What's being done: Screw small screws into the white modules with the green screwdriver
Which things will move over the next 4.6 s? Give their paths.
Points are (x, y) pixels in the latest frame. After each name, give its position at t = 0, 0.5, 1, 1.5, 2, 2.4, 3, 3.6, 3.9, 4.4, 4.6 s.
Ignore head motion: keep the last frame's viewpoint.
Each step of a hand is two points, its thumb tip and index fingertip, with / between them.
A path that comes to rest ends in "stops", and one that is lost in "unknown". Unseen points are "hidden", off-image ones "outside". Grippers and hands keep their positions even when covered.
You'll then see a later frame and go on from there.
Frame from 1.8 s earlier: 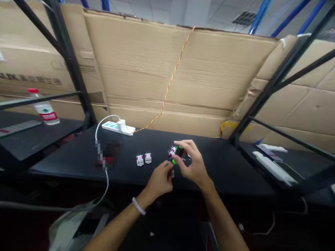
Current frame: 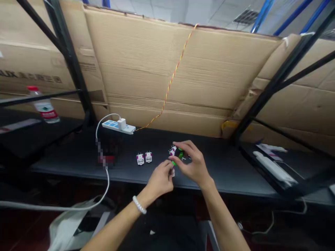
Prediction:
green and black screwdriver: (177, 157) (176, 154) (177, 157) (175, 157) (175, 158) (185, 155) (213, 159) (216, 159) stops
white and purple module: (173, 172) (173, 172) (173, 173) (172, 172) (173, 172) (169, 172) (167, 169) stops
left hand: (169, 176)/(172, 176) (169, 176)/(172, 176) (169, 175)/(172, 177) (169, 176)/(172, 177) (169, 176)/(172, 177) (165, 175)/(170, 176) (169, 158)/(170, 159) (170, 157)/(170, 158) (169, 156)/(169, 159) (165, 155)/(170, 157) unknown
right hand: (174, 157)/(172, 144) (177, 156)/(173, 141) (178, 158)/(173, 143) (178, 157)/(171, 146) (175, 155)/(169, 149) (189, 152)/(188, 141) (220, 156)/(224, 147) stops

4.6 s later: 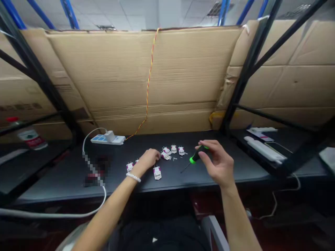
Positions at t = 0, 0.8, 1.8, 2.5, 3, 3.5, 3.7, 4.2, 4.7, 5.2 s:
green and black screwdriver: (196, 157) (196, 157) (196, 159) (194, 159) (189, 161) (181, 161) (181, 161) (180, 161) (175, 161) (173, 162)
white and purple module: (158, 173) (158, 173) (158, 173) (159, 176) (161, 178) (163, 178) (163, 177) (163, 174) stops
right hand: (200, 153)/(199, 144) (200, 153)/(200, 144) (200, 155)/(200, 145) (198, 156)/(198, 146) (191, 157)/(193, 144) (182, 159)/(182, 147) (182, 159)/(182, 147) (181, 159)/(181, 147) (177, 160)/(179, 147) (176, 161)/(178, 147)

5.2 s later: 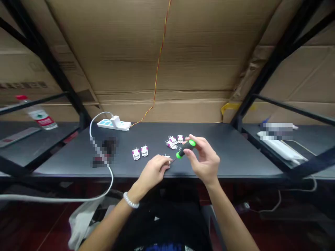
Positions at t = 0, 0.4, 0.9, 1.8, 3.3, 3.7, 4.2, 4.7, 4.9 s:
green and black screwdriver: (183, 151) (181, 152) (179, 151) (172, 146) (170, 143) (169, 143) (169, 144) (169, 145) (171, 142)
right hand: (185, 150)/(189, 136) (185, 150)/(188, 136) (178, 147)/(180, 133) (169, 146)/(169, 134) (172, 142)/(168, 126) (170, 141)/(165, 127) (170, 141)/(165, 128) (167, 139)/(166, 131) (172, 138)/(166, 125)

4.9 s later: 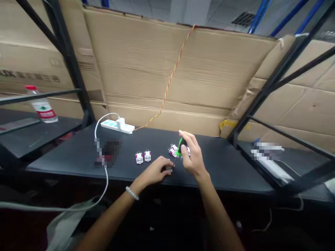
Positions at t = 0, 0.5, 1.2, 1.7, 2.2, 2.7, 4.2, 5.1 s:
right hand: (182, 145)/(177, 133) (183, 147)/(175, 135) (179, 151)/(177, 135) (181, 151)/(177, 139) (177, 148)/(175, 137) (178, 148)/(175, 136) (176, 144)/(179, 138) (174, 146)/(176, 138)

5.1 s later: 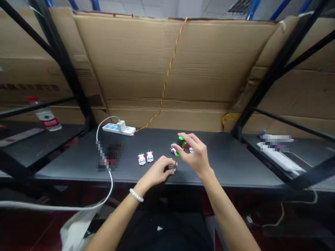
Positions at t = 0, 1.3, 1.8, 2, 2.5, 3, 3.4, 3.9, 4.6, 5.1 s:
green and black screwdriver: (179, 147) (207, 153) (216, 152) (217, 152) stops
white and purple module: (172, 167) hidden (156, 149) stops
white and purple module: hidden (178, 153) (170, 161) (170, 161) (170, 165) stops
left hand: (173, 172)/(178, 168) (167, 158)/(172, 152) (172, 163)/(173, 161) (173, 164)/(174, 162) (178, 152)/(180, 154) (178, 154)/(180, 156) (179, 155)/(182, 156) (175, 155)/(181, 157) (176, 157)/(182, 158) (176, 154)/(184, 153)
right hand: (175, 145)/(176, 137) (206, 147)/(211, 143) (217, 145)/(221, 141) (218, 144)/(222, 141) (222, 145)/(226, 141) (221, 145)/(224, 142) (220, 145)/(224, 141) (219, 145)/(223, 141) stops

